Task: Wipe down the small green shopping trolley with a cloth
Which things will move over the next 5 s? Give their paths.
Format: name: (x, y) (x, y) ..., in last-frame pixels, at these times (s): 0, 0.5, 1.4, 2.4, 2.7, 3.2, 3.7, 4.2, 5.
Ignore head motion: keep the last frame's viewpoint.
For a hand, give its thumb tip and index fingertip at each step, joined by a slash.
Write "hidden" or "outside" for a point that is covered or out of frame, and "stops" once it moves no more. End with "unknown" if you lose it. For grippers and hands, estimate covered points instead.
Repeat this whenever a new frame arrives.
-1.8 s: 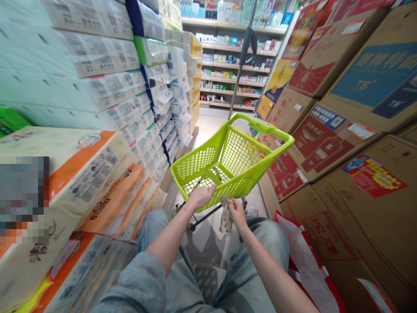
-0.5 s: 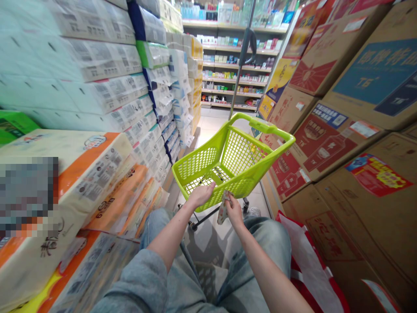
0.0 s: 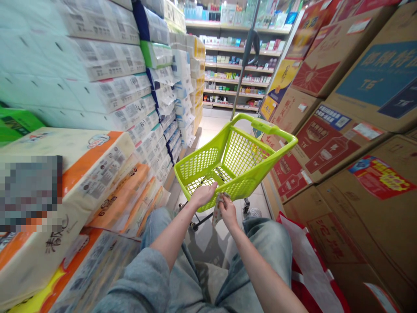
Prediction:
patterned gray cloth: (218, 210) (235, 188) (235, 187) (240, 183) (227, 197) (237, 191) (240, 193) (233, 186) (248, 180)
left hand: (216, 183)/(212, 194) (213, 179)/(215, 191) (215, 177)/(220, 189) (214, 189)/(208, 196) (220, 190)/(214, 197) (227, 198)/(227, 190) (218, 197)/(216, 192) (215, 195)/(211, 202) (224, 197)/(217, 204)
right hand: (221, 202)/(218, 194) (238, 183)/(238, 173) (235, 177)/(231, 174) (245, 176)/(244, 173) (231, 193)/(228, 192) (235, 177)/(233, 174) (236, 179)/(234, 181) (233, 189)/(231, 185) (244, 182)/(241, 178)

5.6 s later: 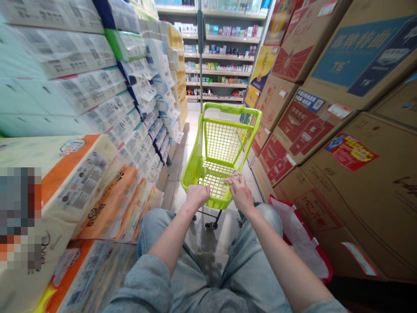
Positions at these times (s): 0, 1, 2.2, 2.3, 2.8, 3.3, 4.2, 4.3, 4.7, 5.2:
small green shopping trolley: (217, 157) (216, 159) (214, 160) (215, 159) (212, 158) (207, 157) (209, 156) (209, 156) (208, 155) (206, 155)
patterned gray cloth: (231, 179) (232, 196) (239, 213) (242, 209) (243, 196) (243, 198) (243, 201) (238, 203) (228, 213) (227, 213)
left hand: (209, 186)/(204, 193) (216, 188)/(210, 197) (221, 191)/(215, 199) (225, 193)/(218, 200) (220, 191)/(213, 199) (222, 193)/(216, 200) (225, 193)/(219, 199) (224, 193)/(219, 198) (219, 191)/(214, 196) (218, 191)/(213, 195)
right hand: (231, 185)/(227, 180) (237, 192)/(232, 184) (244, 197)/(243, 195) (248, 192)/(246, 190) (245, 190)/(245, 188) (249, 184)/(252, 184) (251, 188)/(252, 187) (244, 194)/(243, 192) (236, 201)/(235, 198) (229, 202)/(225, 198)

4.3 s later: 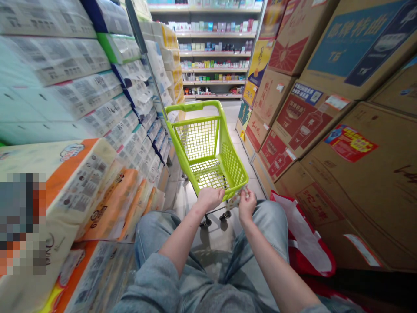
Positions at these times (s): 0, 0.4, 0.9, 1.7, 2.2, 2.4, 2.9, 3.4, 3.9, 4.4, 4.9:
patterned gray cloth: (238, 200) (229, 210) (227, 210) (222, 210) (222, 210) (229, 211) (238, 204) (223, 191) (243, 188) (237, 193) (233, 193)
left hand: (223, 191)/(219, 196) (218, 188)/(214, 194) (218, 188)/(213, 193) (220, 187)/(215, 192) (221, 187)/(216, 192) (221, 187)/(216, 192) (207, 176)/(206, 181) (201, 177)/(197, 186) (215, 179)/(211, 188) (220, 173)/(227, 176) (226, 175)/(233, 173)
right hand: (243, 190)/(243, 189) (236, 198)/(235, 195) (229, 199)/(225, 196) (225, 197)/(222, 196) (224, 198)/(221, 195) (231, 197)/(228, 195) (241, 191)/(240, 185) (225, 191)/(222, 183) (248, 178)/(248, 174) (243, 181)/(244, 177) (235, 189)/(233, 184)

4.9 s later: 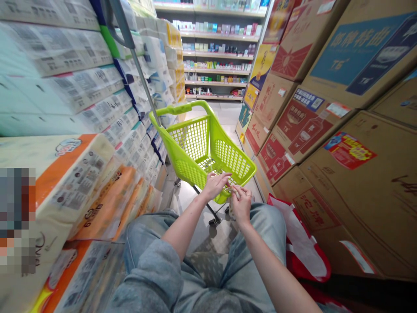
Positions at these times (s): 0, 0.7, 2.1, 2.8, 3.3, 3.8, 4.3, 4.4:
small green shopping trolley: (203, 153) (201, 153) (195, 156) stops
patterned gray cloth: (232, 196) (232, 201) (235, 205) (234, 202) (230, 207) (236, 200) (231, 190) (234, 187)
left hand: (226, 177)/(233, 176) (219, 177)/(217, 175) (223, 179)/(220, 178) (223, 180)/(221, 178) (224, 180)/(221, 178) (222, 181)/(223, 174) (219, 180)/(224, 168) (214, 177)/(220, 165)
right hand: (234, 191)/(232, 186) (237, 190)/(237, 184) (243, 195)/(241, 191) (242, 192)/(241, 192) (234, 194)/(234, 197) (244, 190)/(245, 191) (234, 184)/(233, 181) (237, 183)/(235, 180)

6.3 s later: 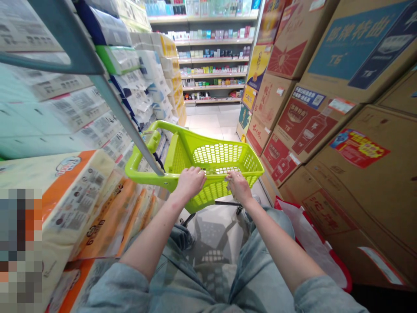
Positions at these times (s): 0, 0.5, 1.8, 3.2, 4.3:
patterned gray cloth: (229, 181) (226, 189) (227, 196) (239, 189) (228, 195)
right hand: (229, 179)/(225, 176) (232, 176)/(231, 177) (233, 186)/(232, 184) (245, 178)/(243, 176) (229, 185)/(227, 182)

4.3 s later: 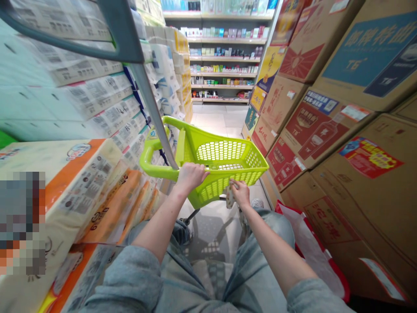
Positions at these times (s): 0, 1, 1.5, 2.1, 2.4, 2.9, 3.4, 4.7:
patterned gray cloth: (230, 194) (223, 190) (218, 190) (237, 185) (225, 182) (232, 181) (212, 178) (234, 175)
left hand: (209, 173)/(200, 173) (206, 173)/(202, 173) (209, 170)/(202, 173) (206, 171)/(200, 173) (206, 171)/(200, 173) (204, 170)/(198, 174) (206, 170)/(200, 173) (196, 158)/(184, 153)
right hand: (232, 184)/(230, 181) (230, 181)/(229, 179) (223, 181)/(222, 178) (247, 178)/(248, 177) (233, 172)/(233, 171) (240, 170)/(240, 167) (213, 169)/(210, 166) (237, 166)/(237, 163)

